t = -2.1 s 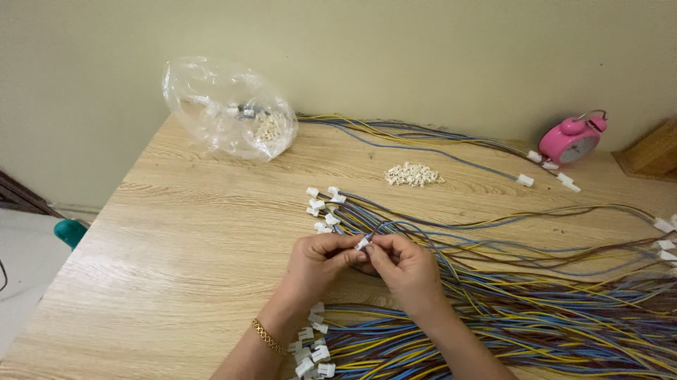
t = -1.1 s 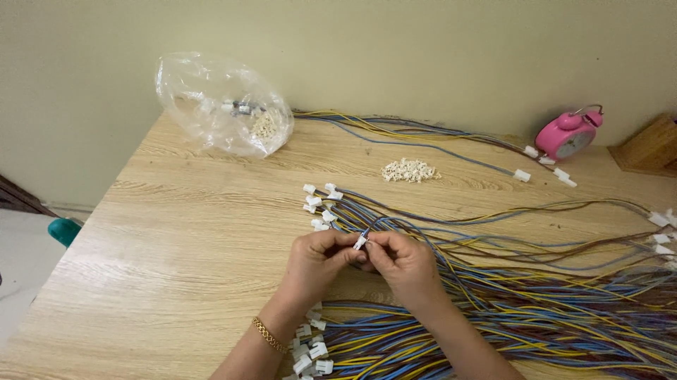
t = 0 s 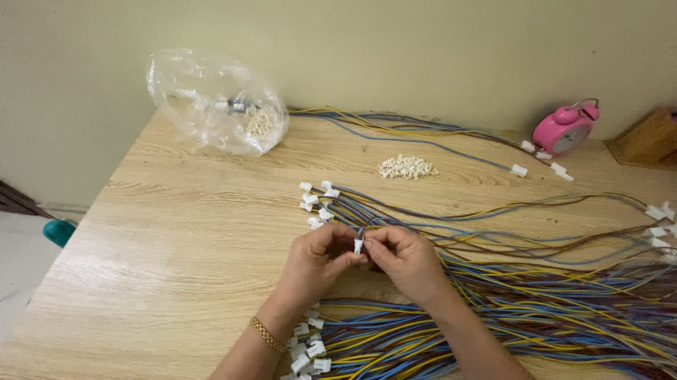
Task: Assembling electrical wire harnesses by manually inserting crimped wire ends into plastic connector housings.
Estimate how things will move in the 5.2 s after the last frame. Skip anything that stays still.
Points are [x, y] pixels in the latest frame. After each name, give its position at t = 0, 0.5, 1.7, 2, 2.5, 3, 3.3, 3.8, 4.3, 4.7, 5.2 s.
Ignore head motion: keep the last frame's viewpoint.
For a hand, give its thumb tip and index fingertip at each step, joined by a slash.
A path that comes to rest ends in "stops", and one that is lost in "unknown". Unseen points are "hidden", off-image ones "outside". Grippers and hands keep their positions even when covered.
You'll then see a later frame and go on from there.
wire harness with white connector: [359, 246] [360, 246] [352, 240] [347, 244] [350, 253] [350, 249] [348, 246] [348, 251] [350, 254] [349, 251] [345, 245]
left hand: [362, 256]/[358, 241] [362, 257]/[356, 236] [353, 250]/[355, 236] [347, 250]/[354, 240] [351, 256]/[358, 252] [351, 255]/[355, 250] [347, 249]/[354, 245] [348, 252]/[356, 251] [351, 260]/[357, 254] [352, 260]/[352, 250] [348, 255]/[345, 241]
right hand: [369, 245]/[365, 241] [371, 246]/[366, 244] [367, 240]/[368, 226] [361, 243]/[356, 229] [368, 259]/[360, 248] [358, 262]/[357, 247] [356, 253]/[357, 244] [358, 259]/[355, 248] [359, 262]/[361, 252] [359, 263]/[362, 254] [355, 253]/[357, 241]

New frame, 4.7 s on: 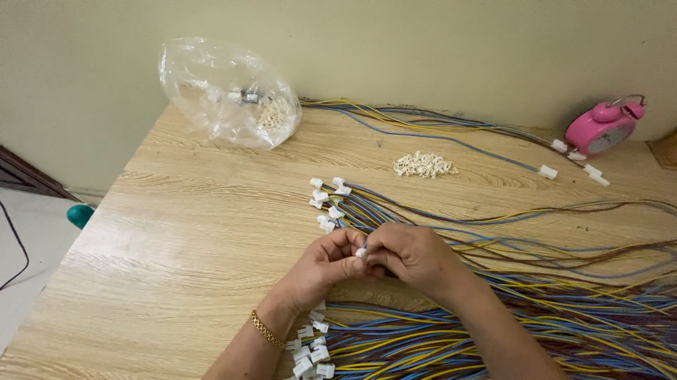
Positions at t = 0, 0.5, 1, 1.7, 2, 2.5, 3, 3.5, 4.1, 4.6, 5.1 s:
wire harness with white connector: [362, 252] [358, 246] [365, 252] [363, 249] [365, 250] [354, 236] [351, 242] [354, 253] [358, 256] [356, 240] [363, 255]
left hand: [364, 262]/[365, 252] [360, 257]/[358, 241] [369, 265]/[367, 247] [367, 262]/[368, 243] [369, 263]/[370, 244] [355, 242]/[366, 232] [346, 241]/[358, 242] [350, 250]/[362, 252] [355, 256]/[363, 257] [348, 237]/[356, 248] [356, 249]/[362, 261]
right hand: [371, 265]/[375, 256] [368, 254]/[371, 242] [373, 246]/[374, 247] [370, 247]/[374, 243] [371, 252]/[372, 248] [379, 242]/[377, 234] [371, 252]/[366, 237] [367, 266]/[363, 251] [369, 264]/[369, 257] [360, 261]/[367, 244] [370, 261]/[372, 255]

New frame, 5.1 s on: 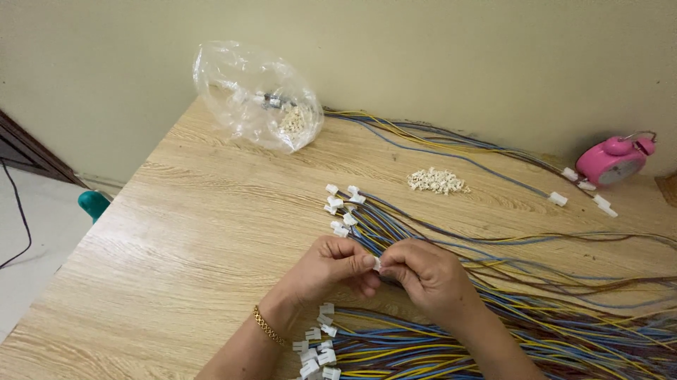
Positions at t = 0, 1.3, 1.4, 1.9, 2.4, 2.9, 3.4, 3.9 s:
wire harness with white connector: [377, 264] [379, 260] [379, 260] [372, 239] [378, 242] stops
left hand: [370, 258]/[374, 270] [373, 256]/[383, 265] [374, 256]/[385, 267] [360, 239]/[376, 237] [371, 251]/[381, 241] [376, 257]/[379, 242] stops
right hand: [384, 270]/[386, 264] [384, 265]/[388, 261] [385, 265]/[389, 263] [386, 250]/[395, 238] [388, 250]/[393, 241] stops

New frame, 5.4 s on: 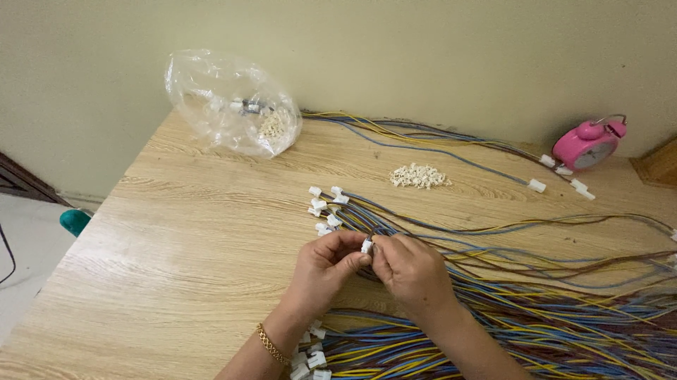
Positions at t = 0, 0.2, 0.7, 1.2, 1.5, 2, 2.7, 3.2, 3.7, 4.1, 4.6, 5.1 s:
left hand: [366, 255]/[368, 242] [360, 250]/[367, 239] [360, 255]/[366, 248] [364, 257]/[369, 249] [364, 254]/[369, 246] [361, 252]/[368, 252] [362, 252]/[372, 253] [361, 252]/[368, 246] [368, 264]/[370, 248] [372, 272]/[365, 251] [371, 264]/[366, 246] [367, 257]/[361, 243]
right hand: [372, 251]/[376, 240] [373, 252]/[377, 238] [375, 255]/[375, 238] [370, 260]/[371, 247] [374, 250]/[378, 244] [375, 255]/[376, 244] [375, 259]/[377, 249] [385, 243]/[381, 236] [380, 252]/[376, 249] [381, 251]/[375, 257] [378, 250]/[376, 249] [371, 244]/[372, 247]

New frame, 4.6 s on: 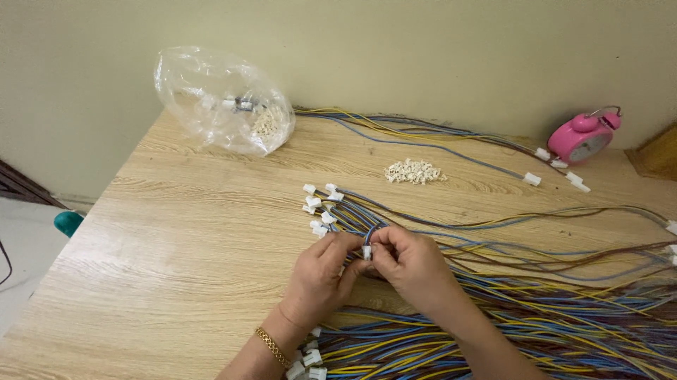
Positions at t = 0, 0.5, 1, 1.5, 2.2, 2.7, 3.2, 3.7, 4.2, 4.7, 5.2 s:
wire harness with white connector: [367, 251] [361, 245] [358, 247] [356, 239] [402, 211] [407, 210] [400, 223] [396, 225] [391, 223] [398, 241] [415, 281]
left hand: [367, 262]/[361, 243] [364, 255]/[357, 240] [358, 253]/[353, 237] [350, 241]/[362, 238] [382, 205]/[400, 210] [393, 204]/[399, 203] [388, 216]/[393, 212] [386, 220]/[386, 218] [380, 216]/[386, 216] [386, 232]/[387, 231] [406, 272]/[398, 271]
right hand: [374, 247]/[372, 246] [368, 241]/[368, 244] [367, 242]/[364, 248] [392, 228]/[395, 219] [423, 224]/[418, 210] [422, 222]/[422, 207] [412, 237]/[408, 220] [405, 238]/[409, 224] [407, 235]/[399, 219] [408, 251]/[410, 236] [423, 285]/[425, 276]

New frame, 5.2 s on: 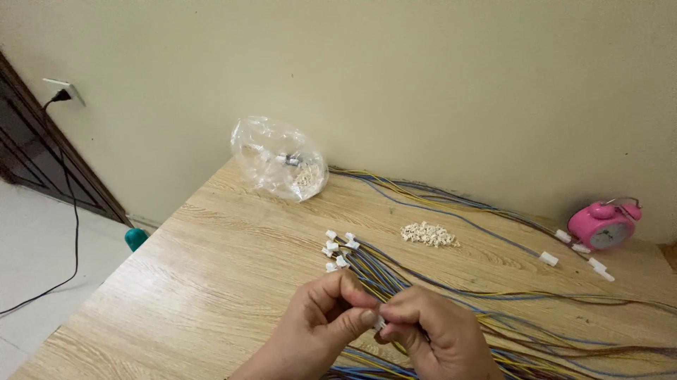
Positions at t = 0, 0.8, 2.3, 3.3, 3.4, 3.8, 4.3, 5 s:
wire harness with white connector: [379, 322] [380, 287] [376, 293] [377, 289] [377, 289] [374, 283] [375, 288] [373, 282]
left hand: [370, 311]/[365, 310] [368, 277]/[374, 269] [376, 300]/[383, 278] [376, 297]/[385, 277] [375, 296]/[385, 276] [374, 291]/[379, 271] [372, 295]/[384, 271] [372, 288]/[384, 267]
right hand: [387, 329]/[388, 319] [398, 312]/[392, 276] [386, 302]/[390, 298] [384, 302]/[395, 297] [383, 300]/[393, 295] [384, 296]/[384, 291] [385, 297]/[384, 299] [385, 284]/[380, 292]

